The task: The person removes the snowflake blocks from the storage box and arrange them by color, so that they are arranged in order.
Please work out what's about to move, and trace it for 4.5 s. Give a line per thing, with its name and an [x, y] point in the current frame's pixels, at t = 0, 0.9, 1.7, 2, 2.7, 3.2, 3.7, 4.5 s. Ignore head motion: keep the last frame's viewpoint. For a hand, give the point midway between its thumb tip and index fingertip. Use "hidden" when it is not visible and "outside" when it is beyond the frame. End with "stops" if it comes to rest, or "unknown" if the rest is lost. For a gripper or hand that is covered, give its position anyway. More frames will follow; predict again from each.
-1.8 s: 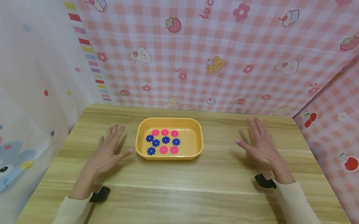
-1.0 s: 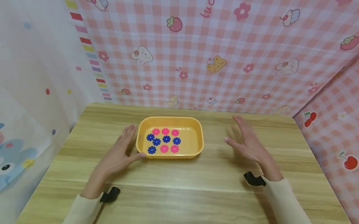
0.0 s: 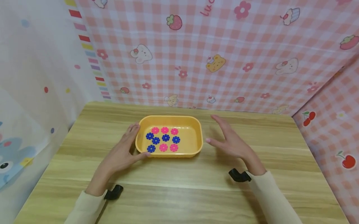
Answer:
blue snowflake block: [176, 139] [176, 139] [176, 139] [176, 139] [177, 140] [176, 140] [176, 136] [190, 131]
right hand: [206, 126] [182, 126] [173, 137] [174, 138] [176, 139] [176, 138] [178, 135] [192, 130]

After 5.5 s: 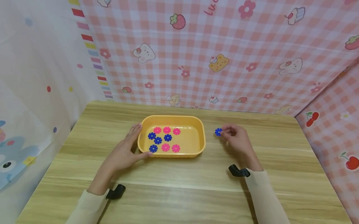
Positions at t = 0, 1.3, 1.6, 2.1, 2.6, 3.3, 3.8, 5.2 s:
right hand: [219, 131] [220, 127] [212, 125] [202, 123] [193, 123] [177, 127] [171, 131] [169, 137]

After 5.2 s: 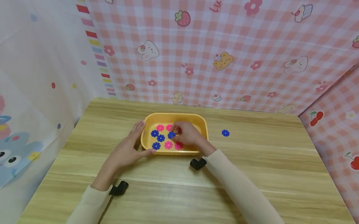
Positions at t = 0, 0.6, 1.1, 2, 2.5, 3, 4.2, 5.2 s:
blue snowflake block: [172, 135] [174, 134] [178, 133] [194, 129] [208, 127] [222, 126] [235, 133] [235, 134]
right hand: [171, 135] [176, 133] [179, 132] [195, 129] [207, 126] [221, 126] [234, 133] [230, 127]

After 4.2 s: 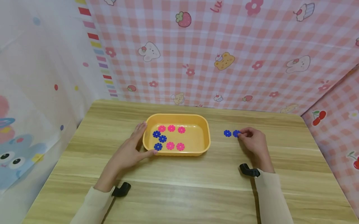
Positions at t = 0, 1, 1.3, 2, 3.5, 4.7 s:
right hand: [236, 133] [232, 127] [227, 124] [212, 122] [176, 129] [163, 134]

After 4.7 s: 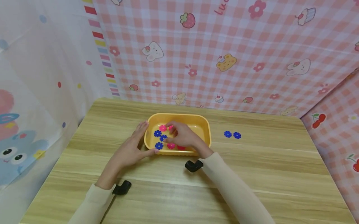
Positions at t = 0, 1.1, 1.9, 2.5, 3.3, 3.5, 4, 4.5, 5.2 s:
blue snowflake block: [163, 138] [164, 138] [164, 136] [167, 135] [179, 130] [183, 129] [193, 129] [207, 128] [225, 124]
right hand: [164, 133] [164, 138] [165, 136] [168, 134] [180, 129] [183, 129] [193, 128] [206, 127] [224, 123]

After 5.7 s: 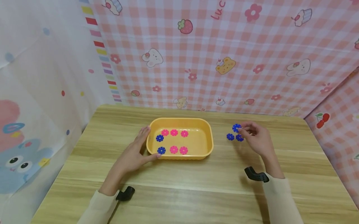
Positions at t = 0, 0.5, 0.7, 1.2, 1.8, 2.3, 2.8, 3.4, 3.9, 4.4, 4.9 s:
blue snowflake block: [237, 128] [245, 132] [247, 133] [249, 137] stops
right hand: [235, 127] [244, 130] [245, 132] [247, 135] [248, 137] [247, 135] [242, 132] [233, 130] [225, 128] [216, 128] [206, 128]

